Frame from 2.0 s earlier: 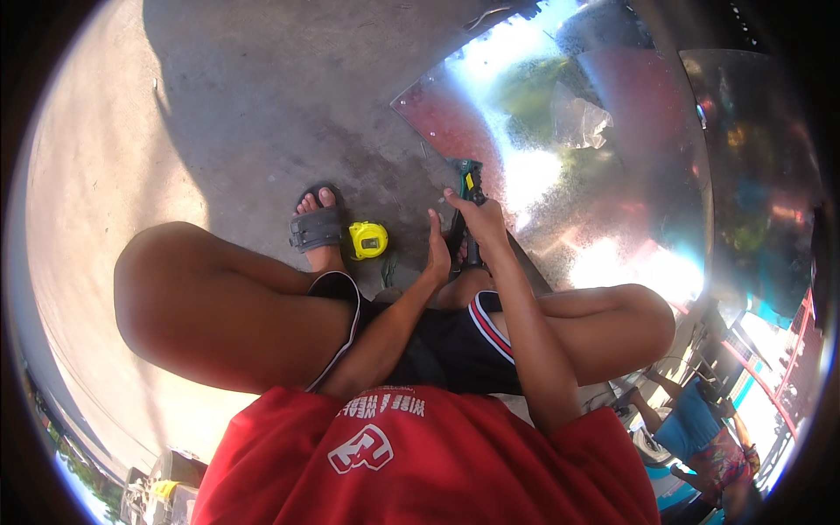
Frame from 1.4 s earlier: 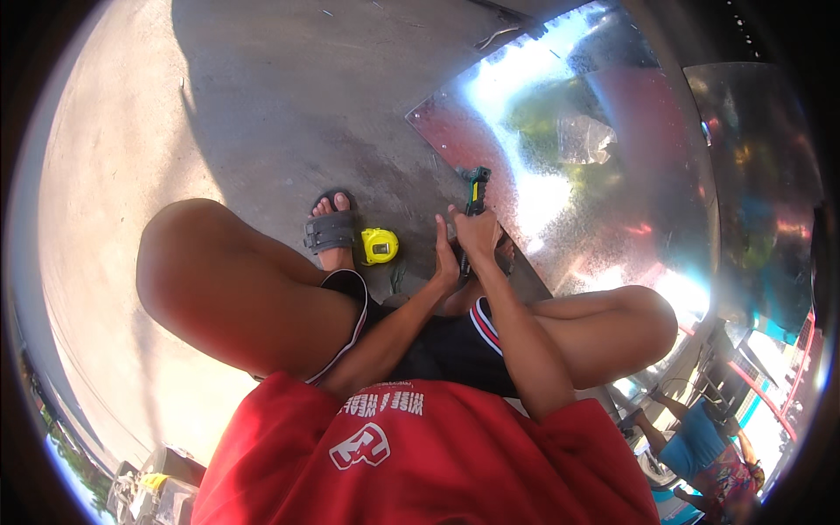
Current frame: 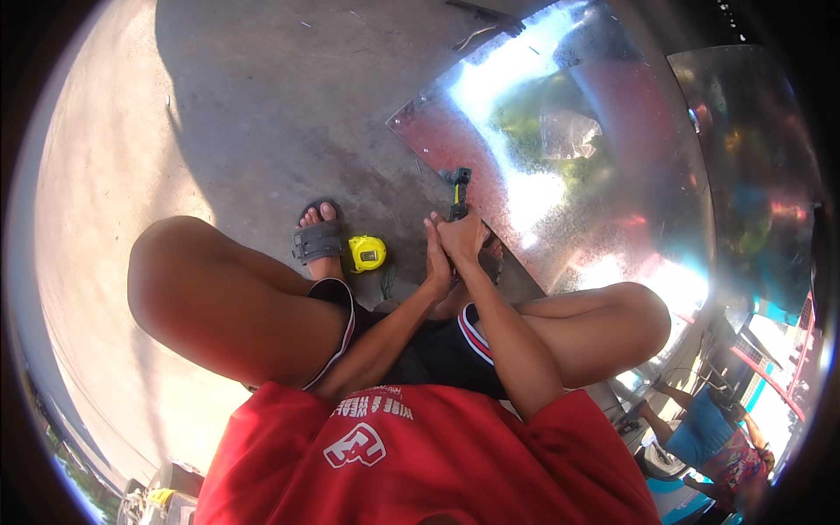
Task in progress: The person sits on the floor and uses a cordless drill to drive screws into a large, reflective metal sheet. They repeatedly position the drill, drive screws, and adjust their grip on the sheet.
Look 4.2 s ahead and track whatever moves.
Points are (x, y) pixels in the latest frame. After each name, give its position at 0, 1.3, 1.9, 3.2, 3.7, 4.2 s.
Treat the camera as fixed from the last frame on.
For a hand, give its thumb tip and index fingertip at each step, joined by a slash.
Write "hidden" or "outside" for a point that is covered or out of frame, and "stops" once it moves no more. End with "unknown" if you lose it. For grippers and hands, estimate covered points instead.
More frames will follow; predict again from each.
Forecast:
green and black hand rivet gun: (458, 205) (453, 202) (489, 177) (442, 153) (432, 153) (425, 155)
clear plastic bag of rivets: (568, 134) (568, 134) (568, 134) (547, 135) (556, 136) (547, 132)
left hand: (419, 222)/(452, 219) (421, 217)/(457, 237) (450, 190)/(479, 216) (453, 196)/(458, 156) (448, 202)/(450, 151) (440, 193)/(441, 149)
right hand: (433, 212)/(454, 214) (432, 206)/(449, 214) (472, 187)/(475, 197) (559, 138)/(557, 136) (581, 147)/(579, 144) (558, 145)/(564, 135)

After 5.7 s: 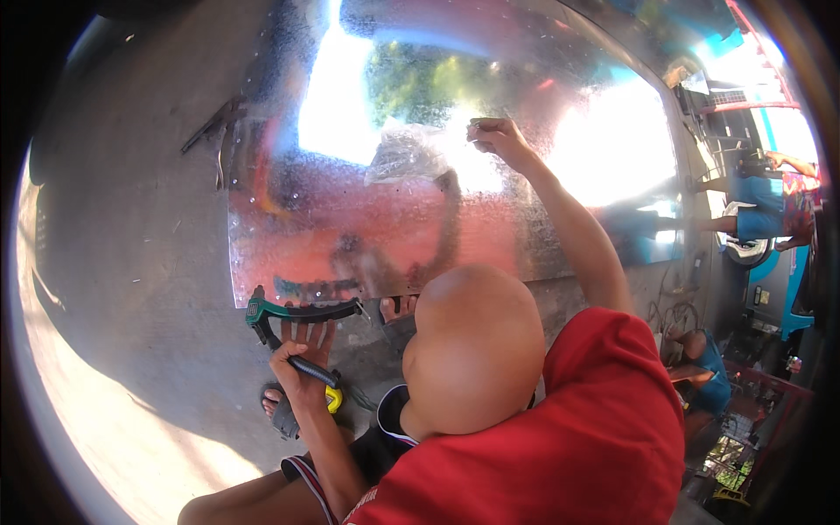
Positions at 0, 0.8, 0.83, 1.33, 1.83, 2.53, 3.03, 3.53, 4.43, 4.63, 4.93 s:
green and black hand rivet gun: (281, 323) (280, 327) (279, 327) (269, 328) (279, 346) (250, 372) (250, 379) (306, 339) (404, 291) stops
small silver blind rivet: hidden hidden hidden hidden hidden (205, 309) (217, 298) (232, 283) hidden hidden hidden
left hand: (299, 349)/(292, 303) (295, 350)/(291, 310) (295, 350)/(290, 310) (294, 342)/(281, 304) (258, 330)/(269, 326) (276, 406)/(274, 374) (286, 421)/(282, 377) (359, 412)/(344, 314) (430, 301)/(392, 301) stops
right hand: (472, 127)/(467, 130) (482, 165)/(486, 162) (482, 175)/(487, 171) (476, 204)/(476, 205) (465, 68)/(447, 68) (207, 294)/(195, 287) (216, 280)/(199, 277) (219, 288)/(201, 272) (366, 262)/(385, 277) (370, 258)/(388, 270) (378, 257)/(388, 265)

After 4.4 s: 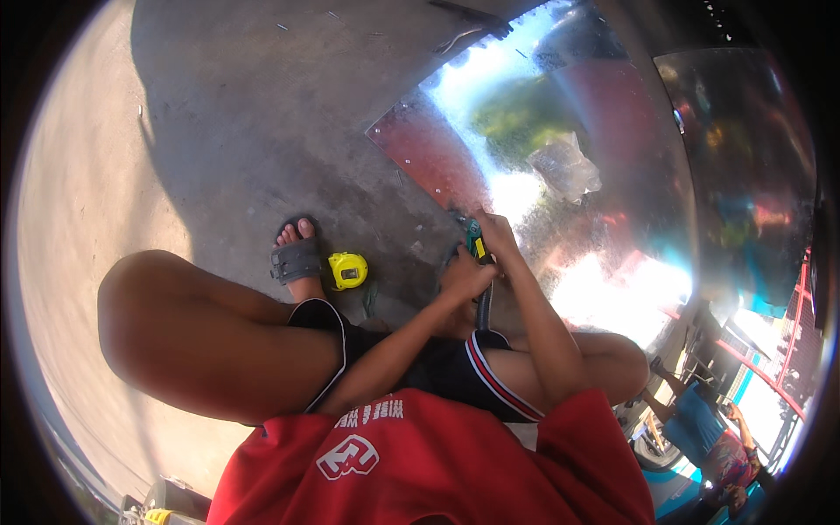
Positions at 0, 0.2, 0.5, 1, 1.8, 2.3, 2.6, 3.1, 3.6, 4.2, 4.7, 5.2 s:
green and black hand rivet gun: (480, 249) (482, 248) (486, 248) (492, 252) (478, 256) (461, 260) (470, 253) (469, 244) (464, 246) (466, 249) (468, 250) (459, 247)
left hand: (499, 271)/(457, 249) (505, 270)/(460, 247) (508, 269)/(463, 247) (510, 276)/(465, 246) (488, 249)/(488, 250) (445, 266)/(459, 273) (451, 258)/(465, 266) (457, 280)/(463, 287) (436, 268)/(461, 268) (434, 259)/(465, 264) (431, 265)/(462, 268) (425, 266)/(452, 261)
right hand: (475, 206)/(471, 228) (478, 206)/(473, 226) (481, 211)/(474, 223) (493, 213)/(477, 224) (462, 203)/(487, 197) (450, 202)/(471, 205) (461, 268)/(465, 274) (463, 253)/(473, 265) (447, 264)/(460, 272) (442, 267)/(459, 272) (447, 266)/(460, 274) (440, 262)/(450, 275)

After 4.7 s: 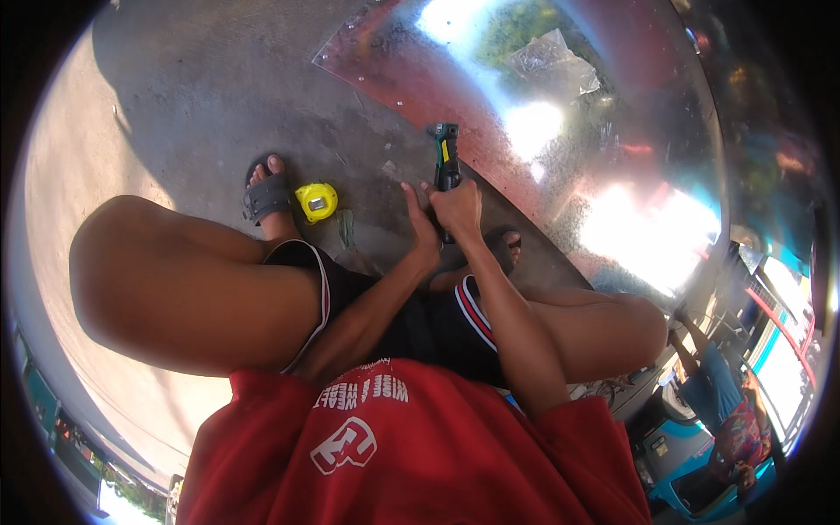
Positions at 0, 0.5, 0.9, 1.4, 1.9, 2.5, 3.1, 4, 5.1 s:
green and black hand rivet gun: (448, 165) (438, 163) (451, 163) (451, 161) (439, 164) (443, 161) (447, 163) (418, 155) (499, 228)
left hand: (403, 184)/(448, 187) (397, 187)/(438, 181) (407, 186)/(451, 191) (404, 181)/(449, 186) (395, 177)/(437, 169) (397, 182)/(444, 184) (404, 179)/(448, 187) (391, 169)/(433, 169) (303, 407)/(270, 231)
right hand: (424, 185)/(443, 193) (417, 181)/(432, 195) (428, 180)/(447, 197) (426, 174)/(447, 190) (421, 178)/(438, 187) (417, 177)/(437, 195) (429, 178)/(443, 185) (410, 179)/(425, 178) (503, 509)/(519, 380)

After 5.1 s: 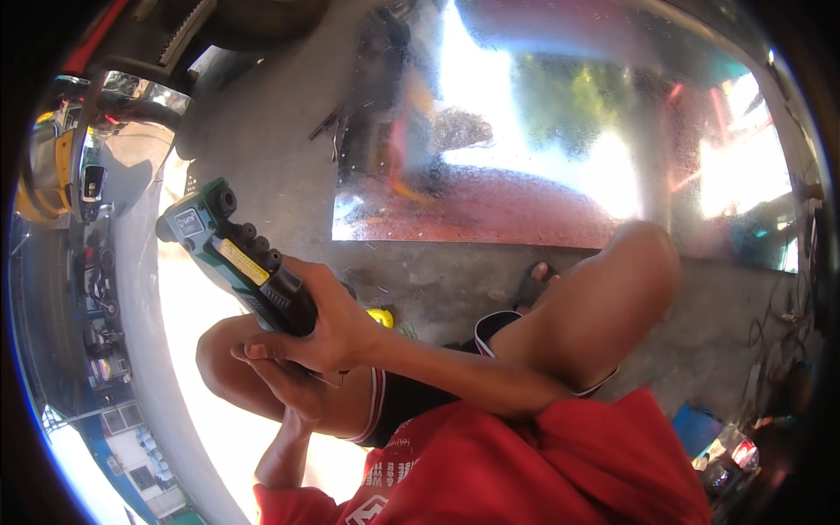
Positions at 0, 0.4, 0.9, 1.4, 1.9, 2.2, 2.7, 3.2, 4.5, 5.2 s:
green and black hand rivet gun: (247, 266) (175, 374) (293, 210) (336, 204) (345, 177) (322, 194) (335, 216) (333, 232) (365, 274) (326, 242)
small silver blind rivet: hidden hidden hidden hidden hidden (458, 99) (378, 129) (361, 142) (361, 200) (316, 172)
left hand: (241, 340)/(253, 303) (184, 351)/(219, 304) (256, 230)/(308, 217) (320, 211)/(356, 206) (335, 189)/(362, 180) (311, 187)/(332, 201) (313, 247)/(338, 253) (309, 284)/(371, 245) (332, 338)/(414, 291) (322, 280)/(363, 234)
right hand: (248, 358)/(250, 297) (221, 412)/(219, 348) (261, 276)/(313, 213) (543, 124)/(547, 121) (563, 136)/(562, 134) (455, 108)/(456, 97) (372, 135)/(378, 115) (389, 146)/(372, 124) (364, 194)/(351, 188) (491, 82)/(387, 84)

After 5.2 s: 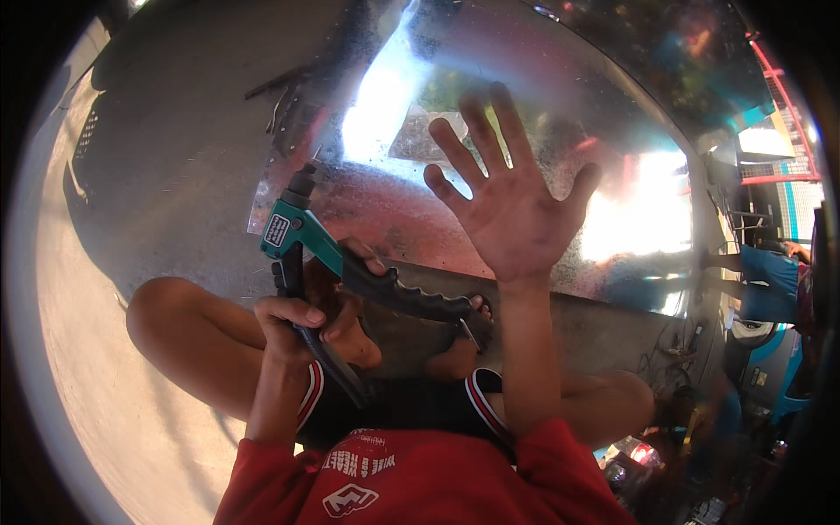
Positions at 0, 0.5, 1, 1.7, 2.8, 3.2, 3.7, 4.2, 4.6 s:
green and black hand rivet gun: (308, 260) (318, 261) (325, 261) (326, 261) (368, 308) (372, 310) (354, 308) (373, 343) (349, 282)
small silver blind rivet: (316, 154) (324, 166) (334, 172) (338, 176) (429, 229) (426, 234) (414, 240) (401, 266) (354, 202)
left hand: (306, 319)/(360, 256) (301, 318)/(351, 261) (308, 313)/(359, 261) (311, 312)/(360, 258) (345, 365)/(413, 331) (351, 357)/(409, 310) (366, 336)/(386, 339) (371, 392)/(417, 352) (350, 307)/(370, 275)
right hand: (607, 164)/(489, 93) (634, 187)/(533, 87) (614, 177)/(520, 115) (644, 221)/(582, 120) (428, 223)/(430, 220) (428, 226)/(428, 221) (421, 238)/(417, 232) (402, 260)/(398, 258) (404, 265)/(400, 248)

